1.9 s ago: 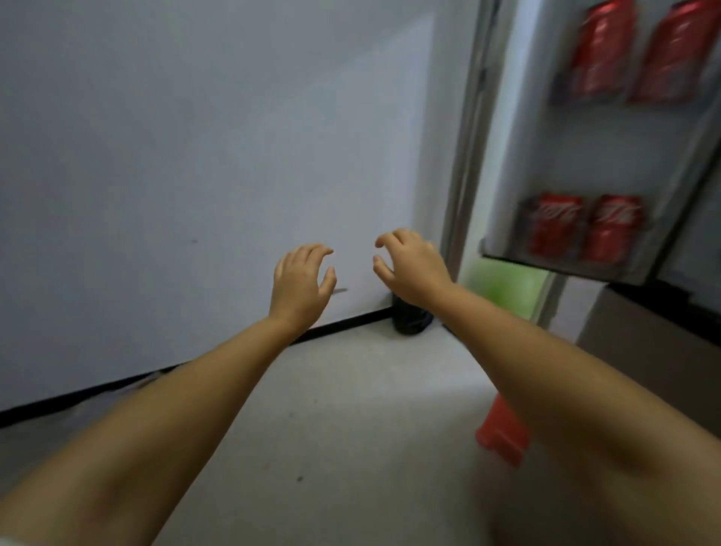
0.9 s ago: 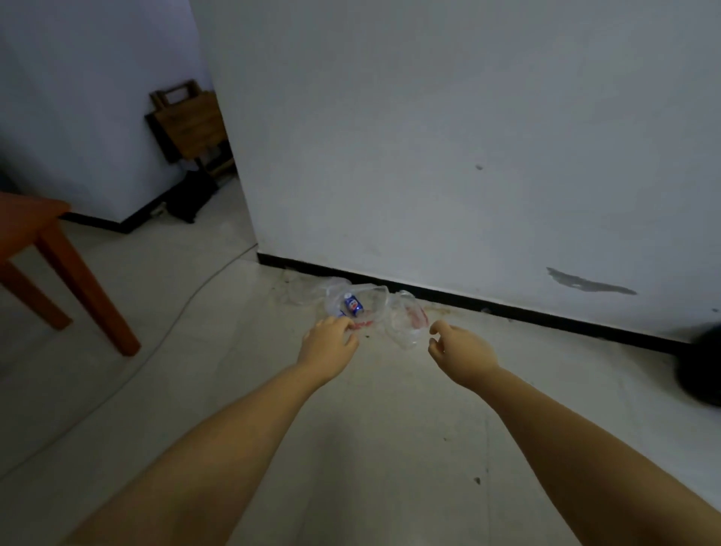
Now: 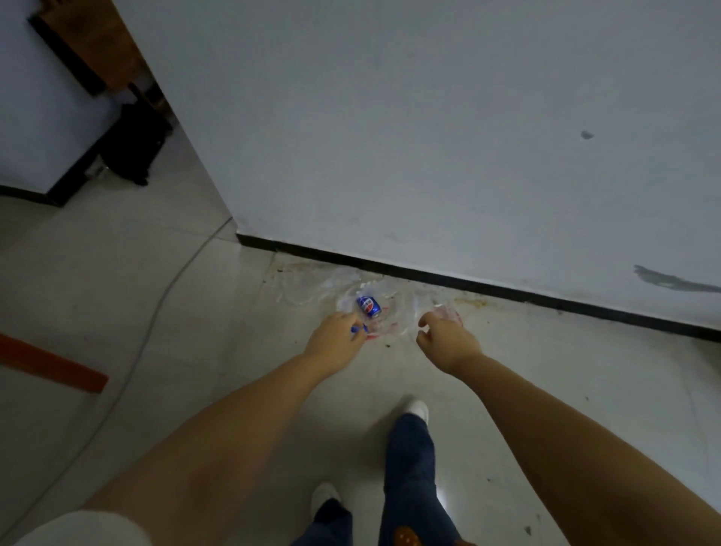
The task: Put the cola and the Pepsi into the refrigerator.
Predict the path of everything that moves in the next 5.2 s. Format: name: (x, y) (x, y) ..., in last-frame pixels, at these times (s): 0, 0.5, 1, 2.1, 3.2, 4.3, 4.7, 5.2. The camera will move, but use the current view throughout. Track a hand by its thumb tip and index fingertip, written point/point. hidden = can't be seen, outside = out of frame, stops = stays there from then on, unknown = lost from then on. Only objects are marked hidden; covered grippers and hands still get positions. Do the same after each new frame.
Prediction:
blue Pepsi can: (358, 329) (358, 329) (358, 329) (359, 319) (369, 170) (583, 136) outside hidden
blue Pepsi can: (368, 305) (368, 305) (368, 305) (365, 301) (424, 170) (657, 199) outside hidden
left hand: (360, 331)/(358, 332) (374, 302)/(373, 308) (369, 316)/(372, 313) (363, 327)/(360, 312) (383, 174)/(363, 158) (619, 132)/(605, 112) outside unknown
right hand: (418, 329)/(420, 321) (404, 295)/(404, 296) (375, 304)/(375, 305) (361, 306)/(371, 302) (419, 172)/(436, 159) (685, 159)/(692, 191) outside unknown

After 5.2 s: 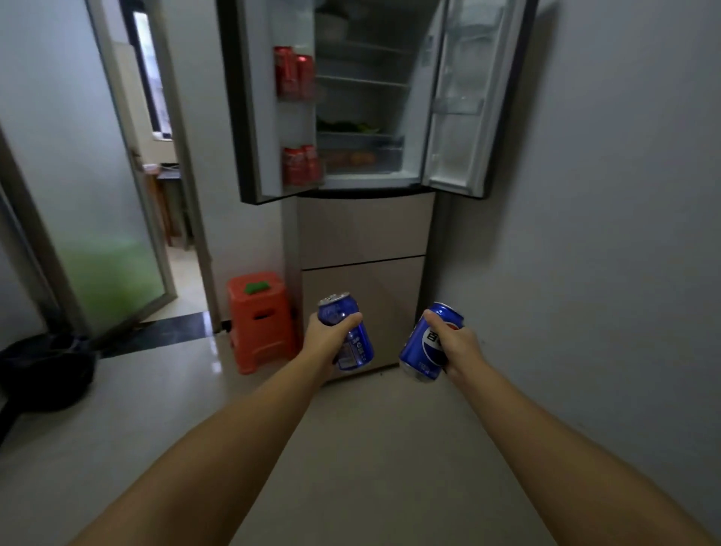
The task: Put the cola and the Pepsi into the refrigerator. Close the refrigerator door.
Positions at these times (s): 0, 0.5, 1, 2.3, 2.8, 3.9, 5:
blue Pepsi can: (346, 332) (398, 235) (431, 151) (450, 94) (447, 93) hidden (447, 93)
blue Pepsi can: (430, 341) (451, 249) (470, 161) (476, 93) (470, 93) hidden hidden
left refrigerator door: (270, 101) (270, 101) (270, 101) (270, 101) (270, 101) (270, 101) (299, 92)
left hand: (361, 315)/(340, 310) (411, 227)/(392, 226) (442, 143)/(429, 143) (463, 87)/(452, 78) (456, 91)/(445, 73) (330, 143)/(322, 136) (318, 134)/(304, 113)
right hand: (418, 316)/(425, 323) (447, 224)/(454, 230) (465, 141)/(472, 147) (463, 79)/(486, 68) (466, 86)/(488, 71) (340, 163)/(336, 156) (345, 161)/(342, 165)

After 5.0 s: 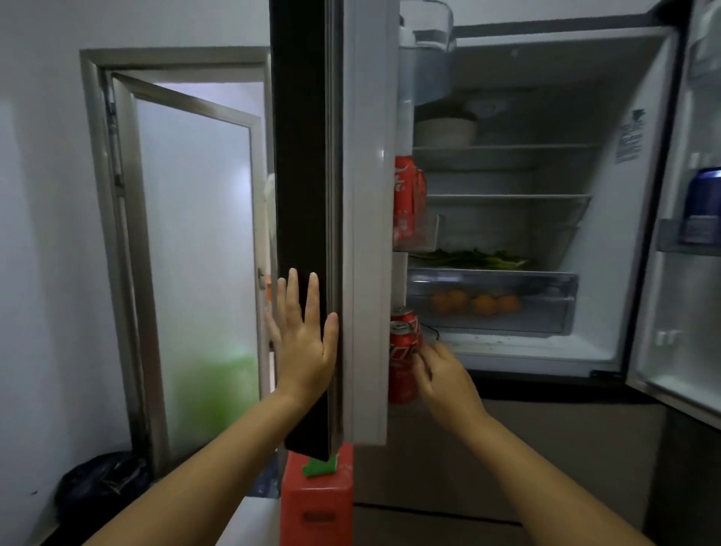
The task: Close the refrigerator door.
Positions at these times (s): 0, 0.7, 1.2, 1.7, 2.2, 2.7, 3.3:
left refrigerator door: (341, 225) (437, 231) (446, 237) (449, 225) (448, 222) (455, 207) (441, 224)
right refrigerator door: (685, 214) (685, 214) outside outside (703, 218) (650, 203) (622, 220)
left hand: (336, 312)/(310, 271) (469, 345)/(492, 298) (507, 325)/(516, 284) (512, 325)/(523, 287) (486, 345)/(512, 297) (514, 308)/(510, 277) (530, 304)/(519, 272)
right hand: (413, 355)/(410, 359) (554, 367)/(534, 326) outside outside (611, 322)/(677, 288) (550, 304)/(577, 279) (521, 309)/(535, 282)

